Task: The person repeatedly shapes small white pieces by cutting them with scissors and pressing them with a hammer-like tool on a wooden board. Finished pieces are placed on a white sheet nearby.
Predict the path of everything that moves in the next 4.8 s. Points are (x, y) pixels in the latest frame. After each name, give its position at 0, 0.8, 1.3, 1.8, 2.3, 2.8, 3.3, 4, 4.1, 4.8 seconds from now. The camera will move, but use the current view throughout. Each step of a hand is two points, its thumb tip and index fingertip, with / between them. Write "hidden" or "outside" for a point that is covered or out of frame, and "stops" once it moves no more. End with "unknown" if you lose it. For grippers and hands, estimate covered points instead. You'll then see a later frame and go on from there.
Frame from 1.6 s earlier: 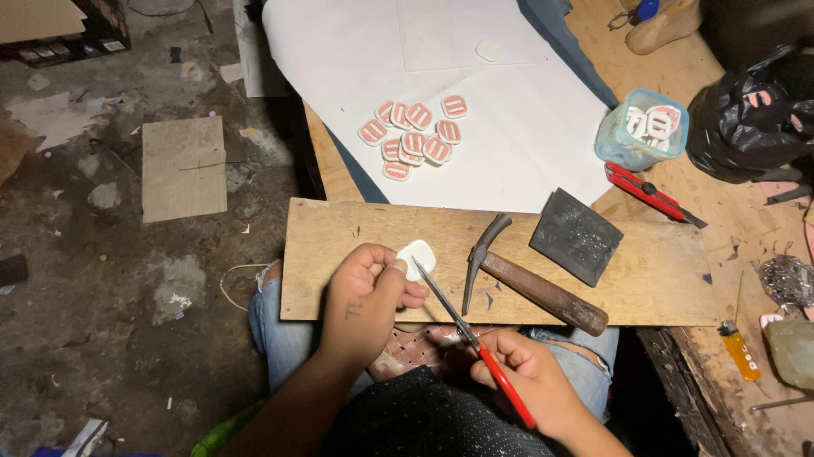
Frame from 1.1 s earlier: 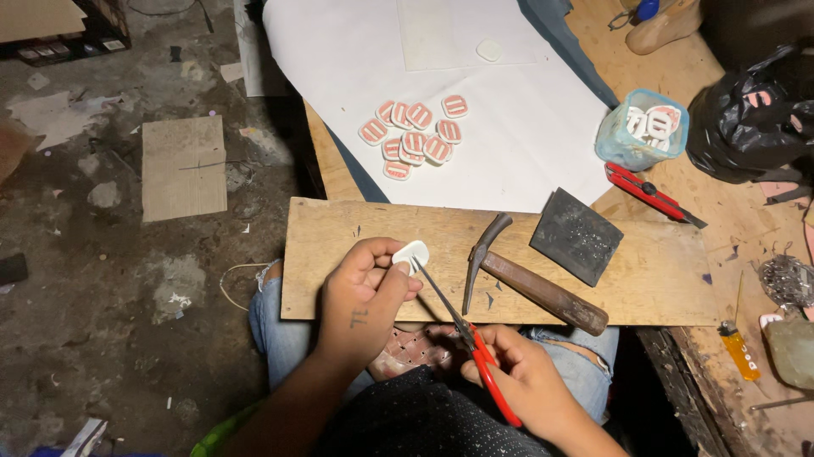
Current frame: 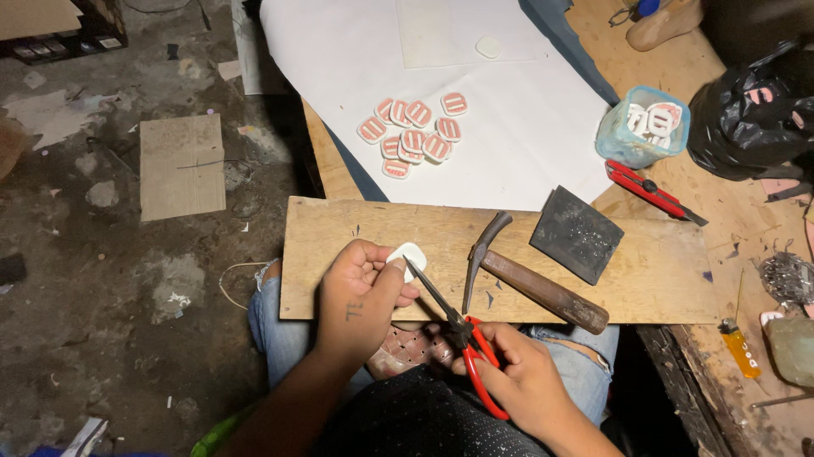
red-handled scissors: (459, 330) (459, 329) (467, 340) (465, 334) (464, 331) (572, 213) stops
wooden-handled hammer: (521, 279) (521, 279) (521, 279) (521, 279) (521, 279) (521, 279) (511, 273) (493, 341) (492, 337) (506, 356)
small white slotted buckle piece: (406, 261) (410, 258) (412, 249) (414, 255) (412, 256) (406, 262) (419, 265) (441, 268) (443, 270) (453, 310)
left hand: (399, 263)/(398, 259) (403, 262)/(402, 258) (403, 258)/(402, 255) (404, 262)/(402, 260) (403, 262)/(402, 258) (405, 265)/(406, 247) (408, 266)/(413, 255) (427, 275)/(428, 272) (429, 280)/(430, 278) (433, 312)/(433, 312)
right hand: (476, 361)/(469, 340) (470, 366)/(464, 337) (471, 360)/(454, 353) (468, 364)/(460, 347) (470, 358)/(464, 347) (571, 248)/(598, 228) (518, 274)/(531, 251) (476, 338)/(471, 310) (471, 339)/(464, 312) (473, 361)/(480, 345)

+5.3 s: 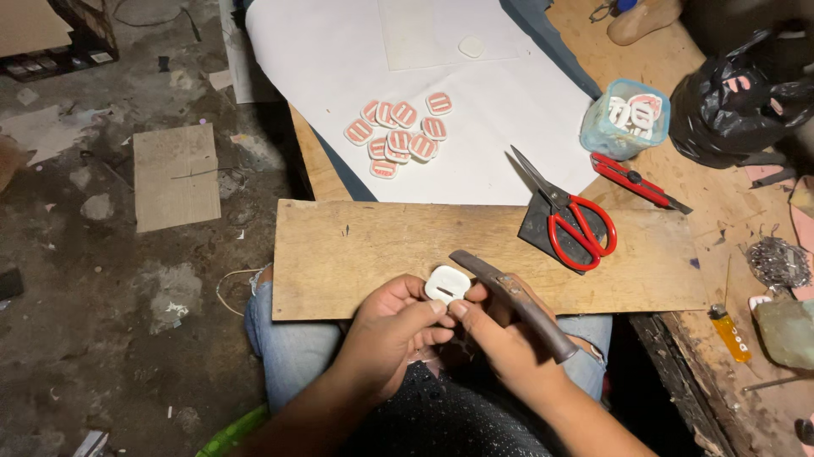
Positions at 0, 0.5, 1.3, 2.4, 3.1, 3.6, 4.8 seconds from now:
wooden-handled hammer: (511, 305) (505, 321) (505, 352) (491, 246) (483, 272) (482, 274) (533, 311)
small white slotted buckle piece: (446, 286) (439, 298) (446, 315) (433, 258) stops
left hand: (437, 304)/(437, 295) (427, 300)/(431, 293) (425, 313)/(428, 313) (424, 273)/(428, 269) (414, 270)/(418, 263) (421, 274)/(423, 265) (418, 263)/(425, 250)
right hand: (462, 310)/(472, 295) (461, 326)/(474, 309) (452, 352)/(481, 350) (478, 260)/(484, 238) (466, 283)/(469, 261) (466, 282)/(465, 254) (494, 314)/(510, 277)

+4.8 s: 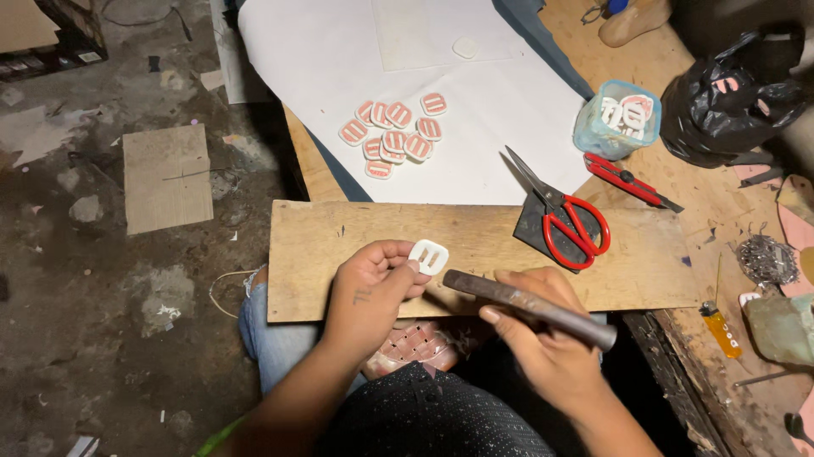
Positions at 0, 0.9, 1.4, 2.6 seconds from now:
wooden-handled hammer: (529, 310) (499, 321) (495, 338) (516, 284)
small white slotted buckle piece: (427, 258) (443, 276) (442, 271) (431, 268)
left hand: (413, 264)/(420, 250) (428, 284)/(436, 275) (427, 284)/(431, 274) (419, 293)/(426, 276)
right hand: (490, 313)/(505, 277) (458, 321)/(463, 281) (466, 330)/(470, 288) (501, 304)/(507, 276)

